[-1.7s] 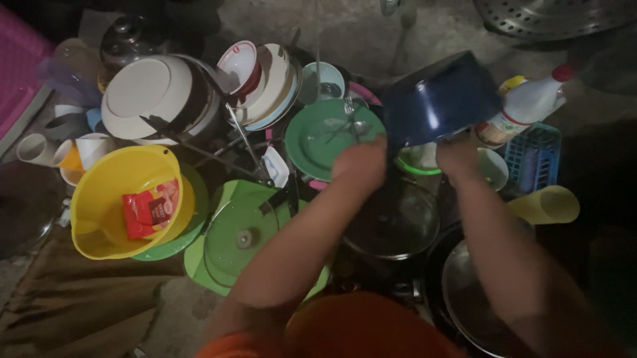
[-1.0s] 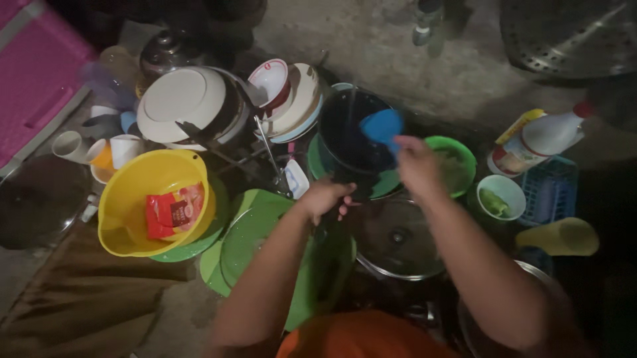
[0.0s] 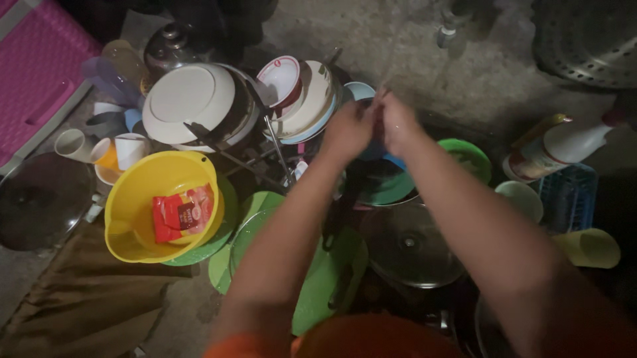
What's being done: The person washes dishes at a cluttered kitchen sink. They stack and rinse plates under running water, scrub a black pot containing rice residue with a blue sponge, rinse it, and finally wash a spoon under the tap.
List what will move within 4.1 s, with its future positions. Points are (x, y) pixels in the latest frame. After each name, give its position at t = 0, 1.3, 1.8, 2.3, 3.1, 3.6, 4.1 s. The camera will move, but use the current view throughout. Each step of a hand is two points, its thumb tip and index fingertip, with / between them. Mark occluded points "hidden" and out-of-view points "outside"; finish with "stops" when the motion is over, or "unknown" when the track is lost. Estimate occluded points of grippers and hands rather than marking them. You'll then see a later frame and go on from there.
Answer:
small glass lid with knob: (261, 245) (273, 242) (276, 246) (342, 143) (378, 119) (484, 163) (438, 253)
left hand: (372, 113)/(364, 113) (294, 192)/(297, 173) (263, 229)/(260, 207) (289, 165)/(293, 156) (332, 123)/(337, 132) (358, 169)/(351, 157) (357, 194)/(347, 188)
right hand: (384, 88)/(375, 105) (302, 257)/(308, 249) (299, 259)/(299, 247) (388, 150)/(380, 148) (423, 122)/(412, 133) (545, 179)/(547, 170) (494, 259)/(486, 264)

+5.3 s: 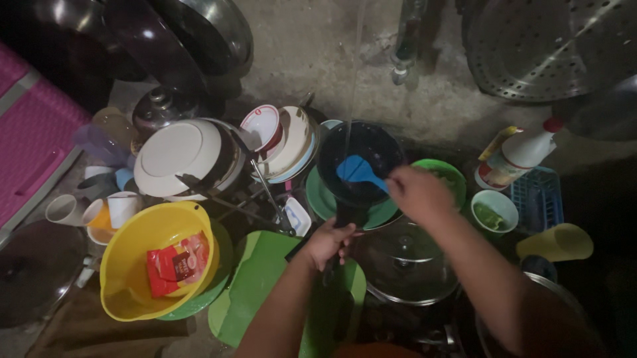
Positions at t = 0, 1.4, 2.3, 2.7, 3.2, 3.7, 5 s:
dark saucepan with long handle: (360, 163) (334, 161) (311, 141) (326, 138) (362, 163) (515, 282) (529, 327)
blue plastic rice paddle: (362, 173) (389, 212) hidden hidden hidden hidden hidden
small glass lid with knob: (406, 242) (406, 242) (406, 242) (406, 242) (406, 242) (556, 350) hidden
left hand: (353, 224)/(351, 230) (331, 216)/(326, 217) (299, 196)/(292, 209) (310, 197)/(306, 205) (336, 227)/(339, 226) (441, 325)/(449, 322) (465, 344)/(450, 317)
right hand: (393, 189)/(399, 185) (428, 219)/(419, 217) (289, 196)/(287, 202) (303, 199)/(304, 199) (458, 265)/(454, 255) outside/(572, 357) outside/(567, 357)

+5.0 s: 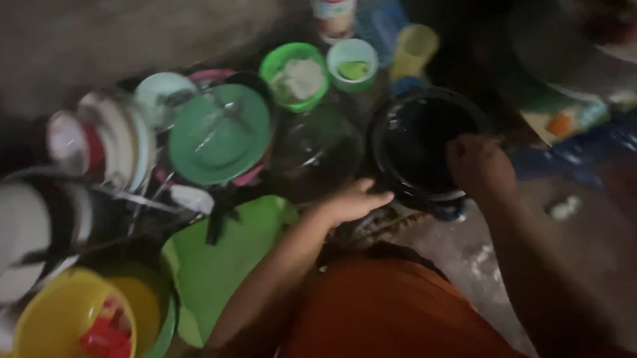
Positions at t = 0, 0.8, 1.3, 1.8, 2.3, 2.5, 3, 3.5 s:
metal spoon and fork: (223, 117) (223, 117) (220, 123) (236, 114) (213, 130) (216, 132) (225, 141) (232, 145)
left hand: (387, 195)/(370, 182) (203, 234)/(206, 227) (206, 244)/(212, 234) (213, 231)/(219, 221) (216, 134)/(222, 137) (220, 130)/(223, 129) (208, 129)/(219, 126) (216, 129)/(231, 126)
right hand: (453, 150)/(457, 144) (236, 145)/(232, 141) (230, 142)/(234, 132) (245, 130)/(246, 118) (218, 151)/(215, 135) (223, 157)/(219, 144) (236, 170)/(235, 157) (239, 165)/(240, 157)

